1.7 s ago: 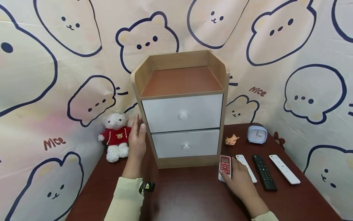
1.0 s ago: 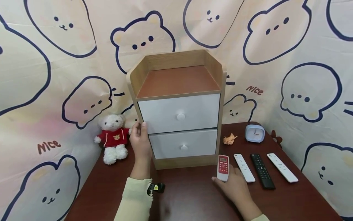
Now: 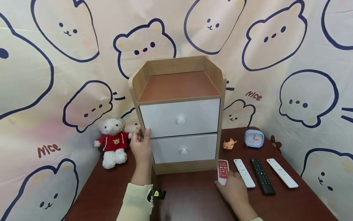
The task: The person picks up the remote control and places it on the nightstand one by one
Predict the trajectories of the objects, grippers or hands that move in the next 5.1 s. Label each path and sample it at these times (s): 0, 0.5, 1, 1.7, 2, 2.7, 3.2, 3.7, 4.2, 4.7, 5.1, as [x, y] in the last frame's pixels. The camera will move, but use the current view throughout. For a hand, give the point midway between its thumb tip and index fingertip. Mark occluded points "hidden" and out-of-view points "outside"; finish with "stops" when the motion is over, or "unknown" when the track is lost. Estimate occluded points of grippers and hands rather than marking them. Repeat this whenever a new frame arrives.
red and white remote control: [223, 172] [225, 169] [233, 155] [206, 126] [188, 113] [165, 90] [152, 86] [149, 87] [150, 90] stops
right hand: [220, 178] [223, 175] [232, 163] [207, 136] [188, 122] [164, 97] [149, 93] [144, 94] [144, 96] [145, 97] [154, 105]

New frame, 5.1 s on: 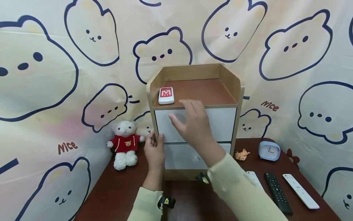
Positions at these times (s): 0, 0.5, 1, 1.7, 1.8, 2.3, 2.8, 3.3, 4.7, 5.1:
short white remote control: [255, 182] [255, 182] [255, 182] [257, 185] [257, 185] [257, 185] [256, 184] [255, 176] [200, 101] [188, 92]
right hand: [170, 109] [193, 164] [214, 178] [254, 189] [255, 190] [256, 195] [254, 192] [254, 182] [200, 107] [187, 96]

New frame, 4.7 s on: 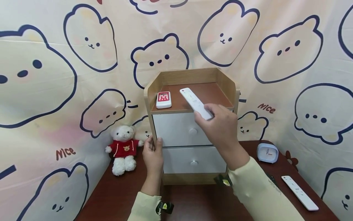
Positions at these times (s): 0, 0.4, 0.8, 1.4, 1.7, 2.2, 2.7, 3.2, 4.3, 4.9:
short white remote control: [196, 104] [185, 95] [178, 95] [178, 96] stops
black remote control: [274, 182] [274, 182] [274, 182] [274, 182] [274, 182] [274, 182] [274, 182] [274, 182] [278, 191] [267, 184]
right hand: [197, 109] [184, 99] [178, 101] [177, 103] [177, 102] [189, 144] [209, 183] [254, 191] [276, 206] [265, 193]

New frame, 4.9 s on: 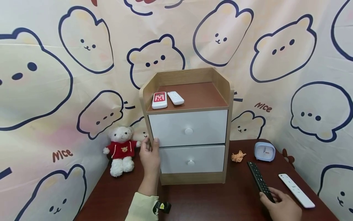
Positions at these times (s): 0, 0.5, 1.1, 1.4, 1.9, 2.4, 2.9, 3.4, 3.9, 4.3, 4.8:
black remote control: [261, 182] [249, 165] [209, 123] [199, 100] [188, 87] [186, 89] [187, 95] [189, 95] [191, 97] stops
right hand: [262, 192] [249, 176] [213, 134] [202, 111] [191, 95] [188, 97] [188, 100] [188, 100] [192, 106] [203, 164] [223, 188]

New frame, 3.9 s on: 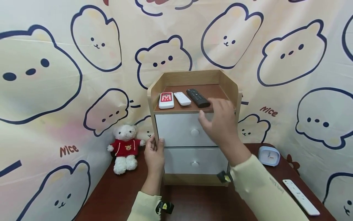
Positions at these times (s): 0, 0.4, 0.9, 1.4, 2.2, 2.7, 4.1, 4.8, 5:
long white remote control: [301, 197] [301, 197] [301, 197] [301, 197] [299, 195] [300, 195] [242, 131] [216, 90] [215, 92]
right hand: [200, 107] [208, 165] [226, 191] [282, 196] [309, 210] [304, 211] [244, 144] [217, 97] [215, 97]

